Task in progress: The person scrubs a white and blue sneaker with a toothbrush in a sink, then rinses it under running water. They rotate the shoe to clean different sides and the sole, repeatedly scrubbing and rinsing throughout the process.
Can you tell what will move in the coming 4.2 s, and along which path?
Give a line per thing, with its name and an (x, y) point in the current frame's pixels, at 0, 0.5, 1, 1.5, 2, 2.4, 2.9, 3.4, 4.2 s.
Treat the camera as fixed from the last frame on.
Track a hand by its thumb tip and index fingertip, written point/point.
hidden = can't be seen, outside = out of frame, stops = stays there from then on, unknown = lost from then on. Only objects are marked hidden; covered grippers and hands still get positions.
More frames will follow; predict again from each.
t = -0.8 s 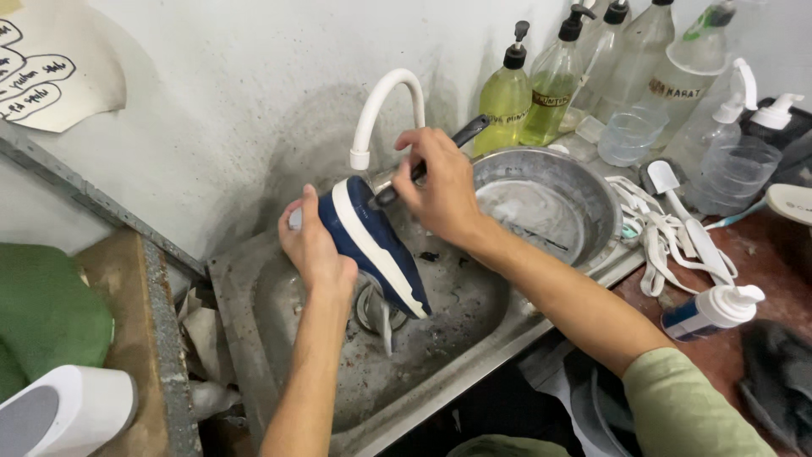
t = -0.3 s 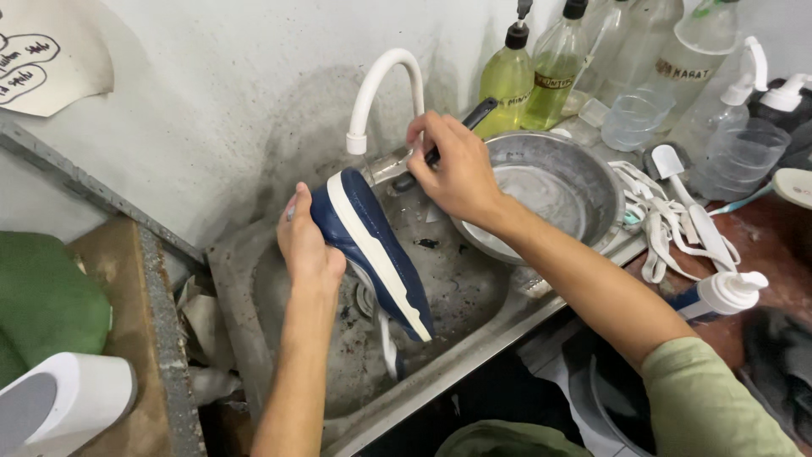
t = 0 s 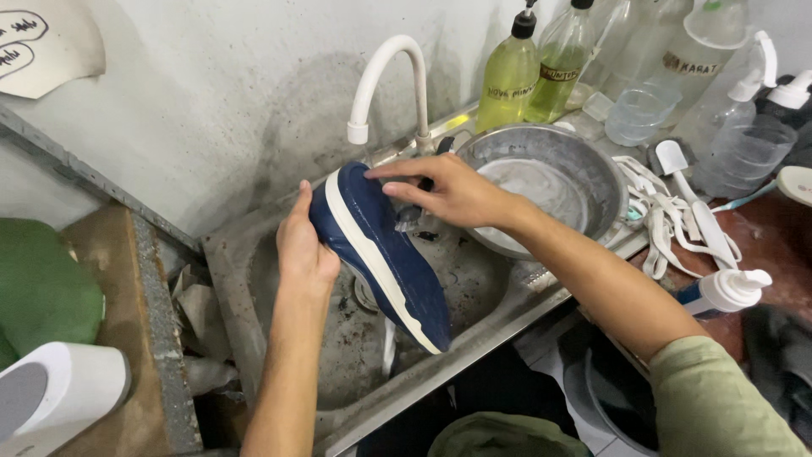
blue and white sneaker: (378, 254) (386, 250) (382, 251) (369, 254) (370, 255) (356, 258) (335, 234) (340, 218) (320, 240)
black-handled scrub brush: (425, 184) (423, 193) (440, 166) (438, 183) (467, 106) (434, 164) (415, 200) (404, 187) (416, 261)
left hand: (309, 185)/(325, 196) (371, 209)/(356, 195) (360, 189)/(369, 182) (358, 189)/(356, 188) (381, 216)/(380, 211) (307, 212)/(332, 203) (276, 188)/(306, 172) (354, 223)/(347, 235) (335, 280)/(341, 278)
right hand: (383, 189)/(365, 179) (390, 187)/(378, 158) (411, 199)/(402, 176) (404, 249)/(401, 238) (409, 154)/(411, 139) (393, 183)/(395, 174) (377, 227)/(383, 210) (365, 238)/(375, 155) (396, 288)/(373, 297)

